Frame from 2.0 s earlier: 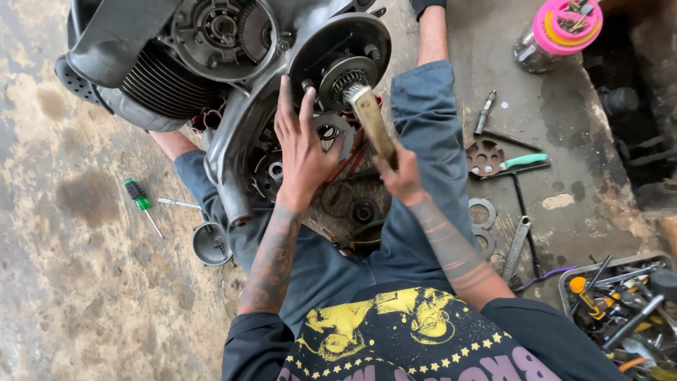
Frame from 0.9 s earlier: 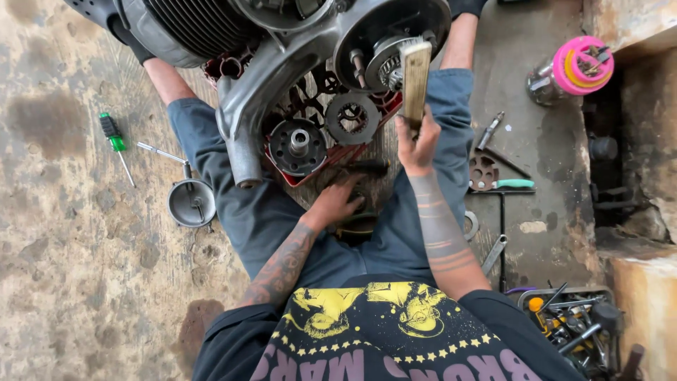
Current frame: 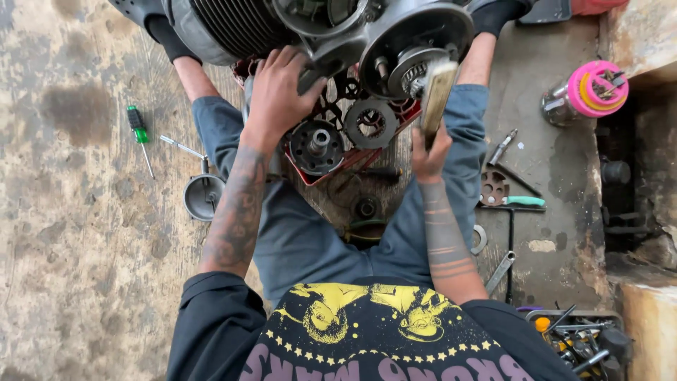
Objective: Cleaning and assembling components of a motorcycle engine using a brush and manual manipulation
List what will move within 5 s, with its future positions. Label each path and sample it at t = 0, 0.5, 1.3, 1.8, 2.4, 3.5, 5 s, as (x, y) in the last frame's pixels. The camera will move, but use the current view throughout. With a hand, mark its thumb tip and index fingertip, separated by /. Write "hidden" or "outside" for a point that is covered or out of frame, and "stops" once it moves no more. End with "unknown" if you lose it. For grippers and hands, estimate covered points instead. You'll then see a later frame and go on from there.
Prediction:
wooden-handled wire brush: (436, 99) (432, 116) (435, 98) (432, 124) (439, 111) (431, 115) (424, 101)
left hand: (321, 87)/(310, 61) (304, 95)/(284, 54) (303, 90)/(278, 51) (305, 94)/(287, 57) (378, 73)/(377, 54) (370, 50)/(363, 43) (371, 50)/(362, 48)
right hand: (415, 129)/(423, 112) (413, 135)/(420, 124) (412, 131)/(414, 123) (413, 143)/(419, 129) (420, 139)/(426, 131) (413, 133)/(424, 113) (405, 129)/(414, 115)

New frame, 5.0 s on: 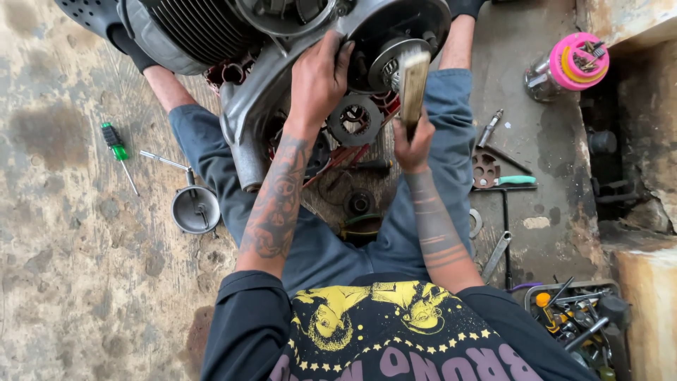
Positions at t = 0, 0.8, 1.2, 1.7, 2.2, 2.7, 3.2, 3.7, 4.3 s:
wooden-handled wire brush: (413, 91) (414, 90) (416, 90) (412, 104) (410, 108) (416, 94) (416, 79) (411, 81) (408, 109)

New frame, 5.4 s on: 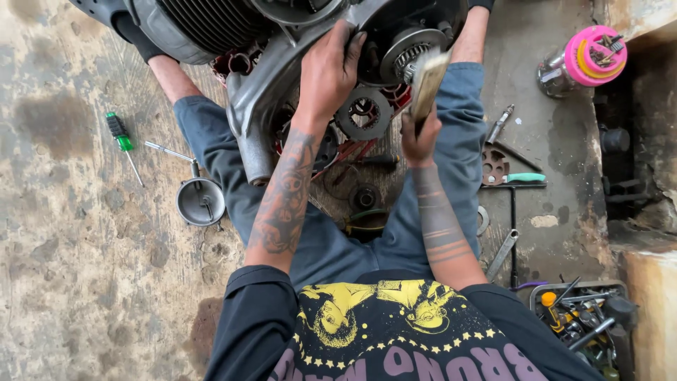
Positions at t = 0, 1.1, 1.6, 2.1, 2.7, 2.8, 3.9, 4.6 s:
wooden-handled wire brush: (427, 89) (430, 82) (425, 84) (428, 95) (428, 101) (438, 82) (466, 111) (487, 132)
left hand: (363, 39)/(352, 38) (363, 43)/(351, 41) (365, 44)/(355, 41) (364, 45)/(354, 42) (362, 46)/(352, 42) (362, 46)/(352, 42) (359, 76)/(346, 48) (378, 134)/(352, 96)
right hand: (405, 114)/(415, 95) (407, 118)/(417, 96) (403, 120)/(416, 97) (404, 119)/(416, 99) (407, 122)/(414, 100) (410, 118)/(416, 95) (439, 136)/(441, 128) (473, 144)/(460, 154)

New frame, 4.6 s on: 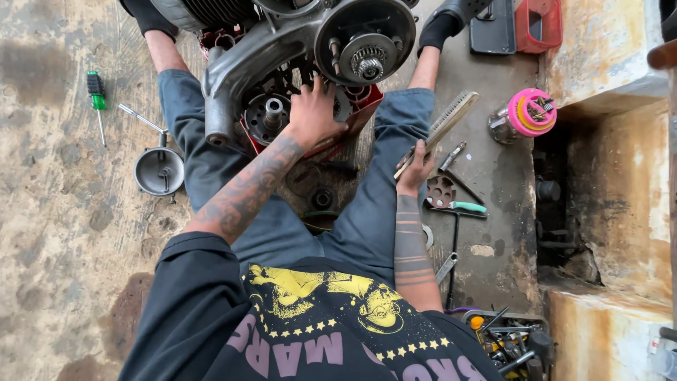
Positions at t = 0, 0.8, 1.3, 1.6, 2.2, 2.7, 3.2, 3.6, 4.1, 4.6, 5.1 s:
wooden-handled wire brush: (438, 132) (438, 132) (310, 163) (295, 173) (362, 168) (395, 162) (394, 159) (385, 172) (377, 159) outside (294, 30)
grey metal clutch plate ring: (329, 108) (356, 141) (253, 155) (263, 181) (206, 178) (230, 193) (281, 200) (237, 210) (244, 75) (230, 57) (252, 49)
left hand: (347, 125)/(328, 86) (356, 163)/(351, 113) (242, 180)/(247, 123) (261, 203)/(263, 141) (177, 184)/(208, 144) (187, 193)/(228, 181) (241, 198)/(255, 211) (182, 235)/(207, 231) (174, 60)/(243, 74) (192, 64)/(231, 25) (254, 90)/outside
right hand: (425, 141)/(415, 151) (423, 142)/(414, 149) (331, 198)/(333, 185) (304, 209)/(305, 193) (353, 206)/(343, 190) (389, 200)/(373, 182) (393, 197)/(374, 181) (391, 211)/(365, 195) (373, 198)/(364, 169) (344, 29)/outside (314, 72)/(302, 19)

